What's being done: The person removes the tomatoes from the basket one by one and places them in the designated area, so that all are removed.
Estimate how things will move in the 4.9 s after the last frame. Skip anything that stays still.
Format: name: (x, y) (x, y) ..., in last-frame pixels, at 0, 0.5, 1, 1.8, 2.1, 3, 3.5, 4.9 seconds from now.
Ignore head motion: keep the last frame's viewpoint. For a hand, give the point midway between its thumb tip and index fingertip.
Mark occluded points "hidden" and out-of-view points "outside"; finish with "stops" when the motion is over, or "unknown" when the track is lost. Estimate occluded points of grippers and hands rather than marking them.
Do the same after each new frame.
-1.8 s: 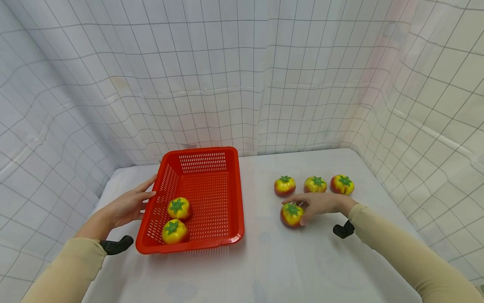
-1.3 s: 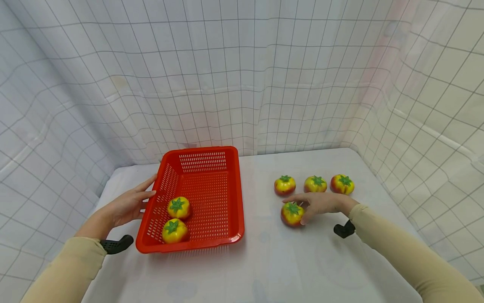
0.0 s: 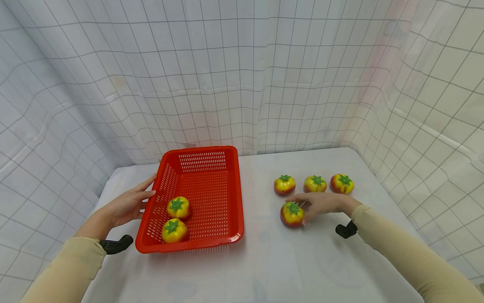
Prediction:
right hand: (287, 212) (291, 211) (302, 204) (286, 189) (266, 184) (219, 180) (198, 176) (163, 185)

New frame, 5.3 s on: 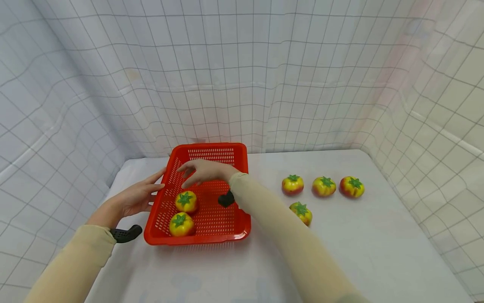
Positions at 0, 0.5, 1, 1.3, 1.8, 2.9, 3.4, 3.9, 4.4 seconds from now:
yellow-red tomato: (187, 202) (187, 202) (187, 202) (187, 202) (186, 202) (186, 202) (186, 200) (190, 191) (194, 187)
right hand: (172, 180) (175, 187) (175, 194) (176, 197) (177, 200) (177, 202) (177, 200) (182, 192) (185, 189)

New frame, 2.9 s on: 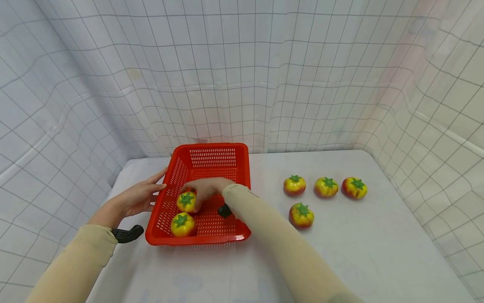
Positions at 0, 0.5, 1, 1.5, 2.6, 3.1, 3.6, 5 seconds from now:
yellow-red tomato: (188, 202) (188, 200) (192, 191) (195, 188) (218, 173) (236, 170) (251, 169) (281, 187)
right hand: (179, 202) (179, 200) (183, 192) (187, 189) (210, 175) (228, 170) (244, 169) (273, 187)

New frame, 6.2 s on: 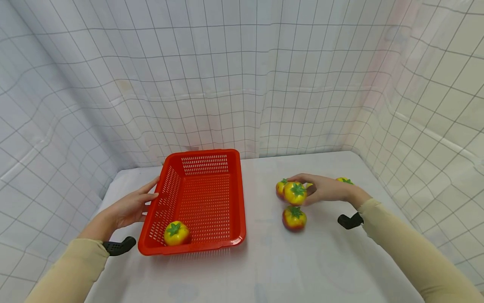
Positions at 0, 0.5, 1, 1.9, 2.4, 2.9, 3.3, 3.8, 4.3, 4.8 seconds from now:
yellow-red tomato: (295, 193) (303, 194) (312, 198) (324, 212) (326, 215) stops
right hand: (287, 193) (295, 193) (306, 198) (318, 212) stops

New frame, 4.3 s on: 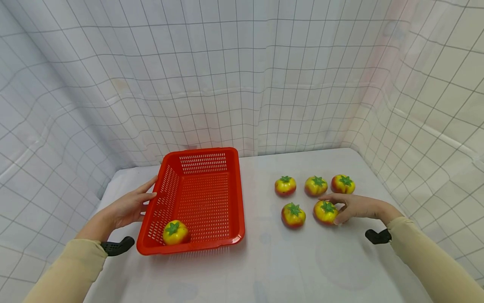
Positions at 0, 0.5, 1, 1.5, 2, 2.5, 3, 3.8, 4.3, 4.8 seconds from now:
right hand: (319, 210) (321, 210) (330, 206) (337, 198) (311, 186) (283, 180) (255, 179) (223, 181) (197, 191) (178, 197)

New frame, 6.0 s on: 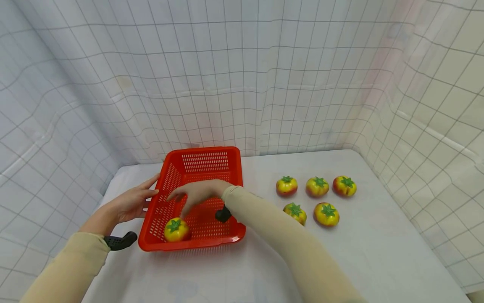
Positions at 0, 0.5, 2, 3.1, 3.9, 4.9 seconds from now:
yellow-red tomato: (177, 230) (177, 230) (176, 230) (175, 229) (187, 207) (267, 179)
right hand: (167, 210) (169, 220) (169, 229) (167, 232) (181, 210) (259, 179)

